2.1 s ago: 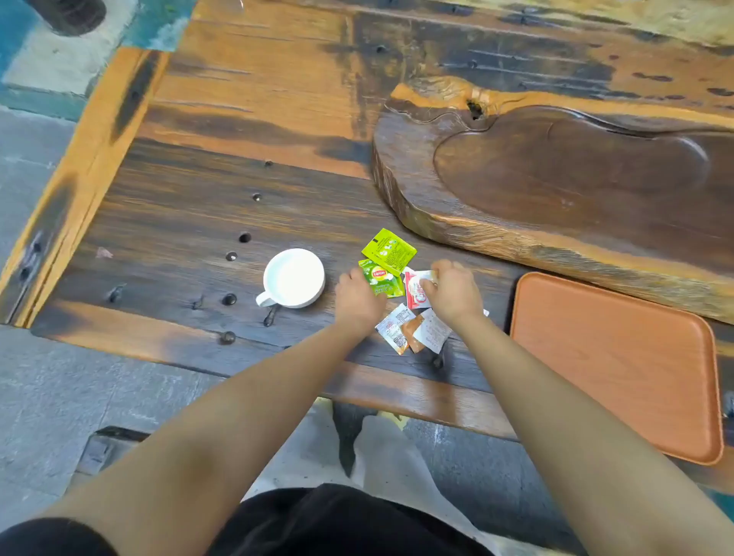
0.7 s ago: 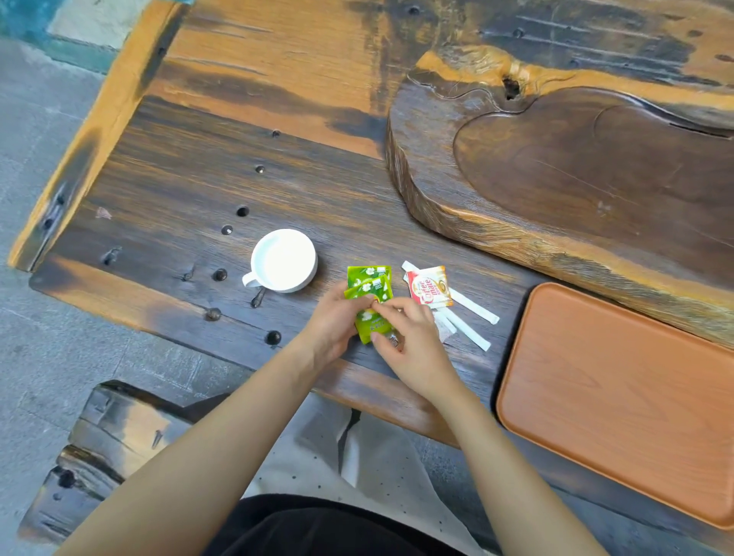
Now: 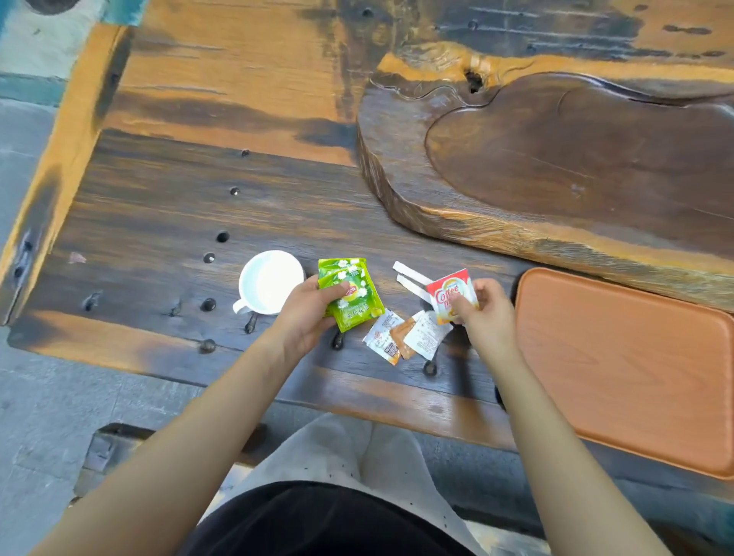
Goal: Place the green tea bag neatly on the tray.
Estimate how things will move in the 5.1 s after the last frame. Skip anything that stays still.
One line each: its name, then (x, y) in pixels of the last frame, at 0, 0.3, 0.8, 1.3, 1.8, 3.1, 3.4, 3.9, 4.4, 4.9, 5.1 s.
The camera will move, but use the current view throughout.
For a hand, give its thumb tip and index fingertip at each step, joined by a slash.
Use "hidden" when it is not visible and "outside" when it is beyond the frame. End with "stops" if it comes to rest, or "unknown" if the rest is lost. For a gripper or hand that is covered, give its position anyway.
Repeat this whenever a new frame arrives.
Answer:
green Lipton tea bag: (344, 284) (331, 260) (330, 267) (332, 262) (336, 265) (570, 314) (543, 303) (544, 303) (573, 304) (601, 314) (588, 312)
green Lipton tea bag: (358, 305) (346, 282) (344, 287) (342, 283) (345, 284) (501, 320) (483, 303) (498, 308) (534, 311) (555, 302) (550, 300)
red Coffee-mate packet: (452, 293) (387, 327) (376, 338) (369, 360) (381, 334) (582, 345) (550, 326) (544, 332) (582, 350) (629, 346) (611, 344)
red Coffee-mate packet: (385, 337) (385, 337) (378, 364) (369, 379) (382, 353) (605, 377) (571, 354) (571, 357) (637, 395) (666, 379) (646, 373)
left hand: (353, 286)/(352, 276) (338, 260)/(340, 250) (339, 269)/(338, 258) (339, 263)/(339, 251) (343, 266)/(343, 254) (491, 319)/(503, 309) (475, 300)/(490, 293) (490, 304)/(502, 294) (529, 309)/(539, 300) (556, 323)/(558, 298) (550, 324)/(552, 300)
right hand: (450, 296)/(457, 293) (390, 324)/(393, 314) (387, 331)/(386, 311) (379, 356)/(385, 326) (382, 335)/(390, 329) (581, 316)/(588, 350) (559, 300)/(558, 317) (563, 304)/(570, 322) (567, 318)/(563, 345) (614, 324)/(617, 339) (606, 320)/(603, 335)

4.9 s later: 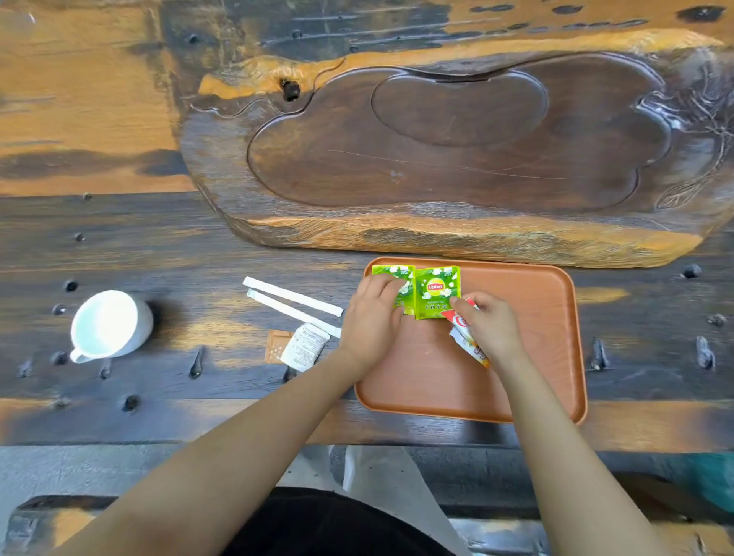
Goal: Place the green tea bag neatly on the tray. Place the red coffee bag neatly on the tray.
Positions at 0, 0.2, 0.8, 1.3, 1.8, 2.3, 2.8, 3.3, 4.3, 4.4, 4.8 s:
red Coffee-mate packet: (461, 318) (455, 318) (444, 314) (444, 316) (433, 321) (435, 316) (410, 345) (405, 342) (392, 338) stops
red Coffee-mate packet: (469, 345) (464, 343) (449, 335) (450, 338) (440, 344) (442, 341) (406, 371) (339, 341) (331, 348) (333, 346) (340, 345)
left hand: (398, 309)/(400, 284) (396, 310)/(398, 286) (393, 308)/(399, 284) (392, 307)/(400, 282) (394, 308)/(401, 283) (398, 304)/(402, 284) (411, 349)/(415, 330) (336, 335)/(335, 321) (327, 340)/(327, 326) (330, 338)/(329, 326) (334, 333)/(338, 329)
right hand: (451, 298)/(453, 312) (449, 296)/(451, 310) (456, 291)/(462, 297) (453, 292)/(463, 295) (428, 296)/(435, 269) (431, 289)/(440, 269) (424, 325)/(416, 322) (416, 332)/(418, 342) (393, 360)/(394, 335) (392, 358)/(393, 334) (392, 352)/(396, 326)

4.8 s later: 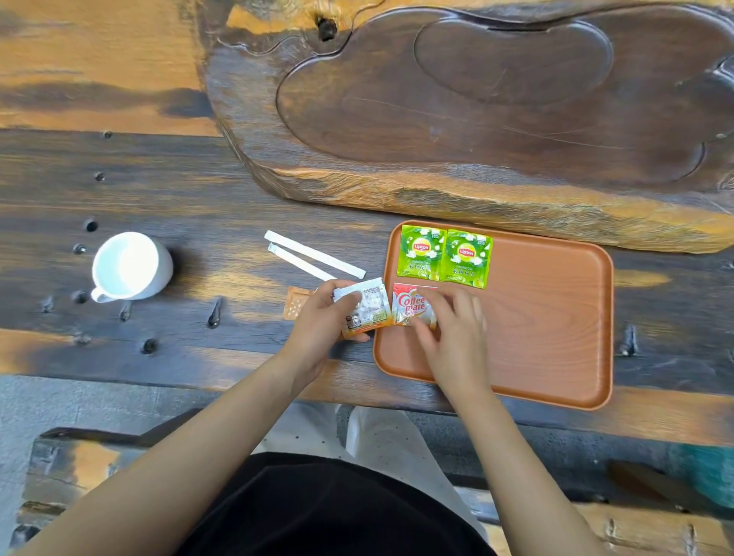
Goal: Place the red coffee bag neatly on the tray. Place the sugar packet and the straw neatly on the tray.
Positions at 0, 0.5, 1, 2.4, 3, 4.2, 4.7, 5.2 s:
red Coffee-mate packet: (364, 306) (429, 315) (449, 324) (471, 324) (458, 310) stops
brown and white sugar packet: (296, 304) (296, 304) (296, 304) (296, 304) (296, 304) (296, 304) (291, 310) (285, 317)
brown and white sugar packet: (324, 307) (324, 307) (324, 307) (324, 307) (324, 307) (324, 307) (320, 295) (278, 290)
left hand: (358, 293)/(362, 290) (412, 292)/(427, 316) (432, 329)/(442, 294) (417, 316)/(420, 305) (420, 320)/(422, 309) (409, 316)/(420, 305) (327, 304)/(303, 277) (283, 299)/(276, 289)
right hand: (415, 318)/(421, 293) (445, 322)/(445, 312) (460, 324)/(461, 311) (492, 329)/(479, 310) (455, 323)/(457, 298) (456, 321)/(456, 299) (334, 275)/(331, 260) (339, 273)/(334, 253)

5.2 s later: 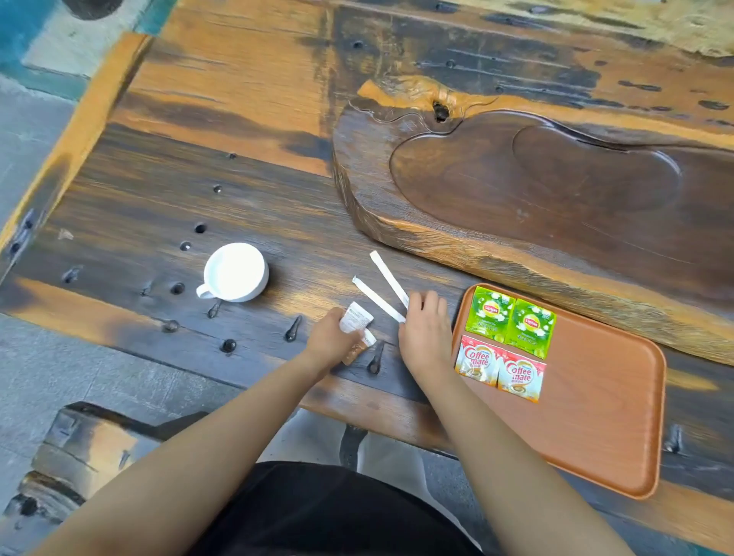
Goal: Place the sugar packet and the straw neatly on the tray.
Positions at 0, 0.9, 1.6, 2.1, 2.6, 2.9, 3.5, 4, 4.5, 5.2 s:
brown and white sugar packet: (358, 346) (400, 318) (494, 397) (475, 408) (470, 406) (469, 405) (477, 411) stops
brown and white sugar packet: (356, 320) (378, 296) (449, 330) (430, 315) (431, 319) (433, 321) (510, 364) (528, 392) (527, 380) (521, 425)
white paper-wrapped straw: (396, 288) (439, 302) (545, 398) (508, 405) (501, 400) (506, 402) (578, 378) (597, 407) (585, 414) (554, 417)
white paper-wrapped straw: (389, 310) (434, 295) (537, 388) (504, 398) (495, 395) (501, 396) (573, 367) (591, 398) (578, 405) (550, 412)
left hand: (360, 330)/(352, 319) (390, 307)/(401, 298) (453, 344)/(461, 332) (437, 328)/(441, 315) (439, 331)/(441, 318) (441, 329)/(443, 322) (513, 334)/(511, 360) (520, 391)/(521, 372) (527, 383)/(530, 372) (464, 410)/(473, 398)
right hand: (415, 317)/(412, 298) (415, 311)/(420, 321) (509, 403)/(511, 406) (496, 414)/(495, 416) (491, 411)/(496, 411) (489, 406)/(496, 418) (540, 379)/(540, 367) (550, 400)/(556, 403) (549, 404)/(548, 415) (543, 426)/(559, 417)

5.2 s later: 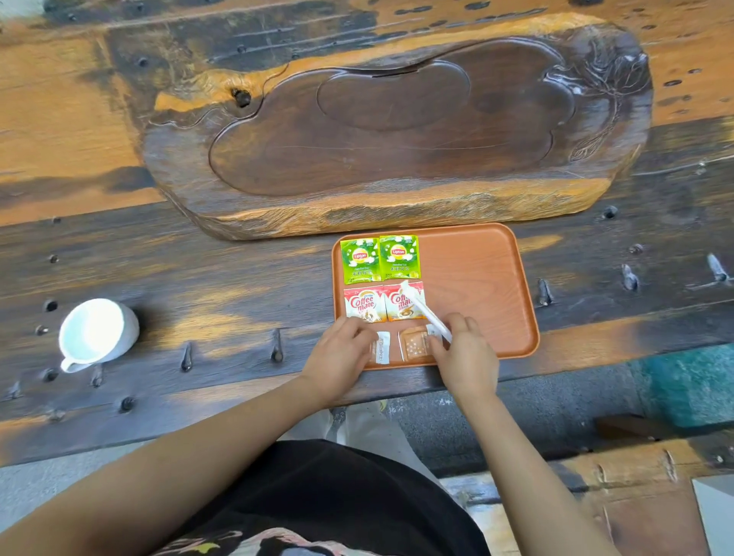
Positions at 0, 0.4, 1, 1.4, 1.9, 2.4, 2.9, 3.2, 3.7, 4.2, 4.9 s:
brown and white sugar packet: (421, 343) (408, 346) stops
white paper-wrapped straw: (437, 322) (413, 331) (414, 331) (435, 319) (453, 315) (500, 297) (490, 296) (494, 295) stops
white paper-wrapped straw: (432, 320) (408, 330) (409, 328) (429, 317) (439, 311) (437, 295) (418, 294) (423, 296) (434, 300) (456, 293) (455, 305)
left hand: (365, 354)/(370, 340) (368, 354)/(373, 332) (376, 353)/(389, 333) (387, 349)/(393, 331) (440, 306)/(443, 309) (435, 284)/(439, 281) (415, 283)/(423, 280) (420, 286)/(427, 283) (432, 289)/(439, 286) (431, 281)/(434, 275) (335, 307)/(337, 296)
right hand: (431, 334)/(445, 320) (408, 343)/(409, 321) (405, 344)/(412, 325) (427, 336)/(428, 324) (440, 317)/(424, 328) (499, 297)/(492, 298) (490, 303)/(490, 297) (495, 302)/(495, 298) (480, 295)/(482, 296) (454, 312)/(457, 311) (461, 321)/(463, 319)

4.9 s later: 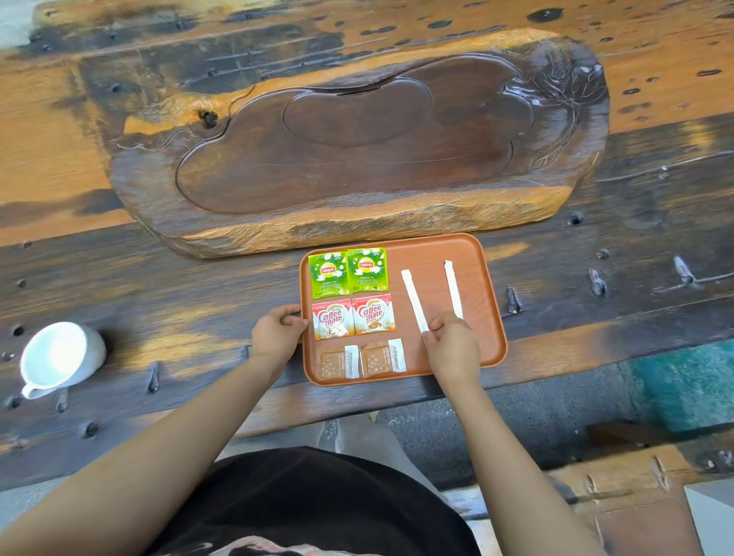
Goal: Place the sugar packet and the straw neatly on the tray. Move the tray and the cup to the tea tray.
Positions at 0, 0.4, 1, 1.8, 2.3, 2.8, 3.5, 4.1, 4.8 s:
white paper-wrapped straw: (420, 316) (419, 312) (292, 165) stops
orange-brown rectangular tray: (403, 308) (403, 308) (403, 308) (391, 317) (315, 227) (266, 167) (266, 157) (257, 151) (255, 155)
left hand: (303, 322)/(305, 311) (302, 322)/(306, 309) (301, 321)/(305, 309) (288, 333)/(292, 319) (209, 255)/(219, 241) (172, 199)/(182, 185) (180, 191)/(183, 176) (178, 199)/(180, 186) (15, 317)/(12, 305)
right hand: (429, 332)/(431, 330) (430, 331)/(430, 330) (487, 295)/(485, 299) (495, 322)/(487, 312) (421, 222)/(414, 217) (364, 162)/(364, 159) (362, 145)/(364, 144) (283, 179)/(280, 172) (162, 308)/(156, 277)

